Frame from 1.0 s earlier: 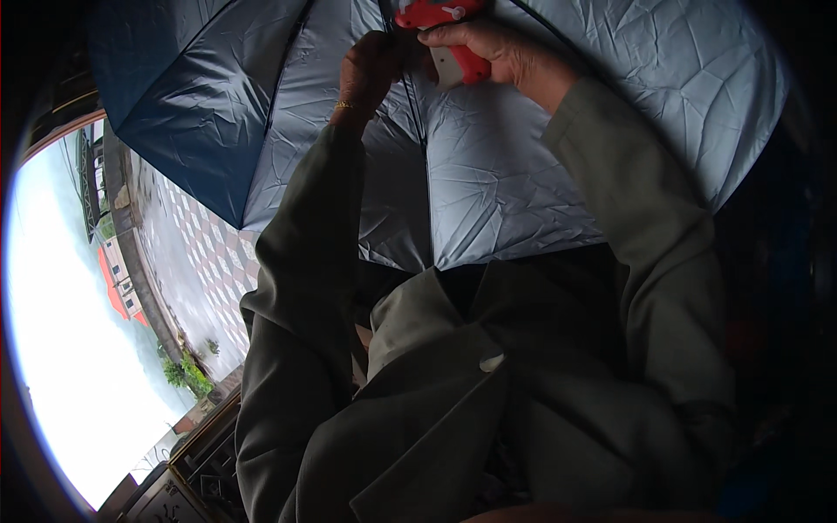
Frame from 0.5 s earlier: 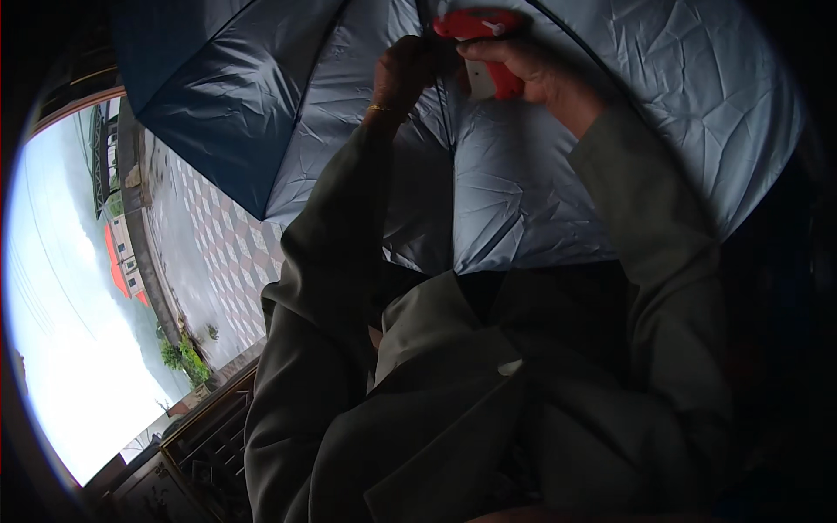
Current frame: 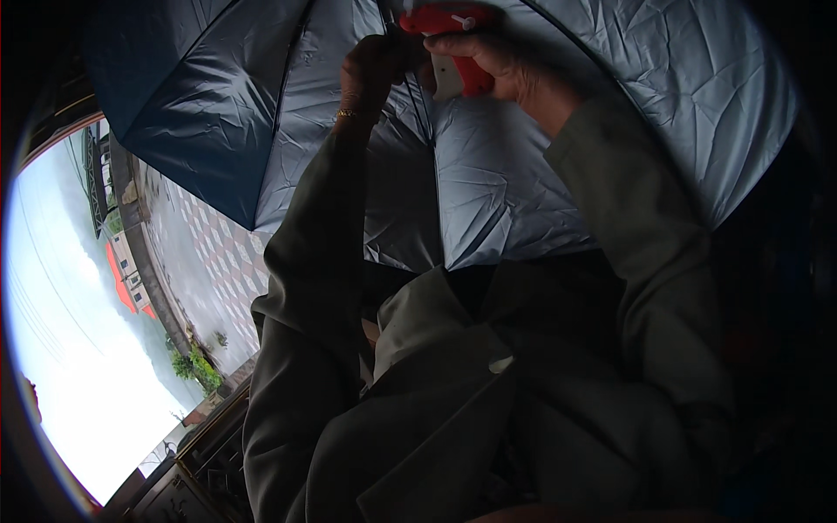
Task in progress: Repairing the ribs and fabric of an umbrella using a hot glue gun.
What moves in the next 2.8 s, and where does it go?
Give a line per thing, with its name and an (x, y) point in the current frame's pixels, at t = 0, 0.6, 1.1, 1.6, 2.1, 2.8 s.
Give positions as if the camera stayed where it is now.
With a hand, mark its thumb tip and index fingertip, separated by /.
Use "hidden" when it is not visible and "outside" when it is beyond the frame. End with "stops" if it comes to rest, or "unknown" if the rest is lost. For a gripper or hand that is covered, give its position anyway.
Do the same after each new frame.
red and white gun tool: (454, 43) (451, 40) (448, 39) (445, 37) (496, 72) (523, 179)
open blue and silver umbrella: (442, 111) (440, 113) (441, 113) (442, 111) (441, 117) (424, 45)
left hand: (404, 43)/(402, 52) (402, 46)/(399, 48) (404, 45)/(401, 50) (409, 43)/(407, 50) (417, 49)/(406, 46) (287, 110)/(283, 109)
right hand: (434, 45)/(420, 42) (427, 47)/(423, 33) (424, 46)/(416, 33) (418, 45)/(422, 38) (479, 71)/(473, 74) (515, 177)/(509, 184)

